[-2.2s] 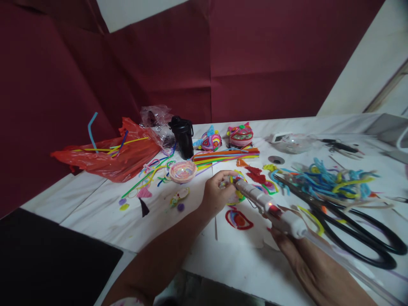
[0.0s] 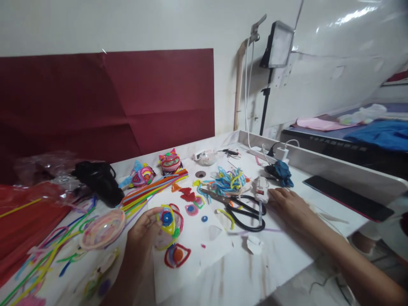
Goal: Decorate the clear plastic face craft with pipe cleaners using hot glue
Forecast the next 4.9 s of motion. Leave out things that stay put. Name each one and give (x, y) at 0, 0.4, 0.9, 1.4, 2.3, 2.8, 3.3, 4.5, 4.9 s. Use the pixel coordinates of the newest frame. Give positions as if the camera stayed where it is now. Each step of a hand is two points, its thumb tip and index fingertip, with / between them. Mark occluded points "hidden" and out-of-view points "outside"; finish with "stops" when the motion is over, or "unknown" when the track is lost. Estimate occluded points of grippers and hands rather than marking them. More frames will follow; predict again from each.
clear plastic face craft with pipe cleaner trim: (167, 225) (165, 230) (170, 234) (171, 236) (170, 238) (169, 238) (166, 237) stops
left hand: (165, 218)/(161, 210) (164, 223)/(163, 212) (166, 233)/(169, 215) (167, 236)/(169, 214) (169, 238)/(166, 211) (168, 239)/(166, 210) (169, 235)/(164, 209) (168, 234)/(162, 206) (168, 234)/(163, 205)

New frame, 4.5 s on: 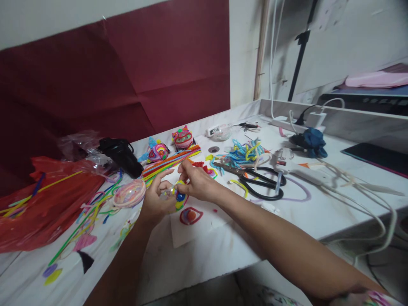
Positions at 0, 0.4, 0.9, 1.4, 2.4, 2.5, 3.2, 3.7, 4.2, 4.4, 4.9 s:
clear plastic face craft with pipe cleaner trim: (177, 196) (177, 197) (176, 199) (174, 201) (169, 203) (167, 203) (167, 203) (168, 204) (169, 205) (169, 204) (177, 187)
left hand: (179, 196)/(173, 173) (179, 196)/(174, 173) (178, 202)/(177, 176) (173, 199)/(174, 174) (167, 195)/(167, 173) (165, 194)/(166, 173) (166, 199)/(164, 171) (167, 201)/(166, 170) (164, 199)/(166, 172) (162, 191)/(168, 173) (184, 190)/(182, 176)
right hand: (178, 189)/(179, 175) (178, 189)/(179, 175) (179, 191)/(182, 178) (178, 190)/(181, 179) (174, 190)/(174, 183) (174, 191)/(174, 185) (175, 194)/(174, 185) (175, 196)/(177, 185) (179, 198)/(176, 187) (177, 198)/(174, 185) (193, 188)/(180, 175)

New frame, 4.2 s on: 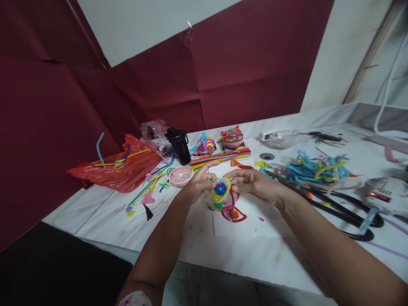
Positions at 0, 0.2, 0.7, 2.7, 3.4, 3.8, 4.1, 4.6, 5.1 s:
white hot glue gun: (384, 191) (384, 191) (384, 191) outside (297, 185) (317, 172) (282, 196) (270, 199) (270, 199)
clear plastic face craft with pipe cleaner trim: (219, 193) (219, 192) (229, 179) (225, 182) (225, 183) (226, 185) stops
left hand: (216, 186)/(219, 164) (216, 179)/(220, 165) (237, 184)/(235, 171) (234, 189)/(230, 181) (232, 191)/(230, 183) (232, 191)/(230, 183) (230, 189)/(229, 183) stops
right hand: (231, 189)/(226, 180) (231, 189)/(226, 177) (245, 185)/(235, 169) outside (298, 204)/(299, 187) (308, 198)/(290, 187) (282, 220)/(261, 213) (274, 222)/(270, 229) (273, 222)/(267, 226)

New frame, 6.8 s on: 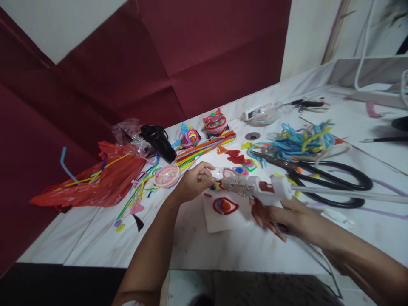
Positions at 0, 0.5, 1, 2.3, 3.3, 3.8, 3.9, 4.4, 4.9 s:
white hot glue gun: (258, 187) (258, 188) (257, 190) (257, 189) (258, 189) (311, 194) (342, 186) outside (380, 163)
right hand: (265, 216)/(263, 224) (262, 216)/(263, 222) (261, 216)/(262, 226) (258, 213)/(254, 219) (261, 215)/(253, 218) (297, 219)/(313, 243) unknown

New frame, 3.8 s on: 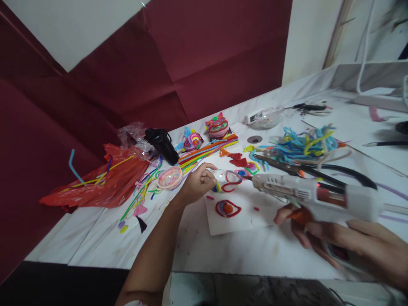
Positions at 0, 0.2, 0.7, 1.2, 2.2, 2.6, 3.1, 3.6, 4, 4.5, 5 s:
white hot glue gun: (316, 196) (346, 189) outside (390, 166) stops
clear plastic face craft with pipe cleaner trim: (221, 180) (223, 177) (221, 177) (219, 179) (220, 182) (220, 181) (220, 180) (221, 180) (222, 180) (223, 180) (223, 166)
left hand: (216, 182)/(217, 171) (217, 181)/(217, 170) (216, 178)/(216, 167) (216, 180)/(218, 168) (219, 184)/(223, 168) (221, 183)/(223, 168) (220, 184)/(223, 167) (221, 184)/(223, 165) (221, 184)/(224, 165) (222, 179)/(223, 161) (201, 161)/(199, 155)

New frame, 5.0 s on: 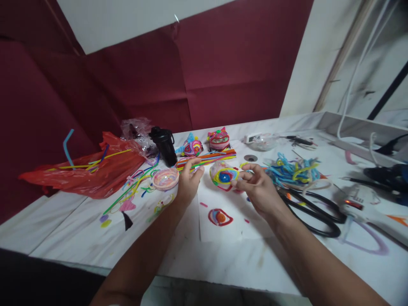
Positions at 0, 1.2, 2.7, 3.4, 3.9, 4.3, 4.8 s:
clear plastic face craft with pipe cleaner trim: (223, 175) (223, 176) (221, 177) (222, 179) (220, 183) (218, 184) (217, 185)
left hand: (202, 167)/(201, 161) (210, 178)/(209, 174) (209, 181)/(207, 174) (208, 172)/(210, 172) (217, 179)/(209, 171) (221, 184)/(213, 171) (218, 181)/(212, 172)
right hand: (232, 182)/(244, 169) (239, 174)/(243, 171) (239, 176)/(238, 171) (235, 185)/(235, 173) (230, 188)/(232, 176) stops

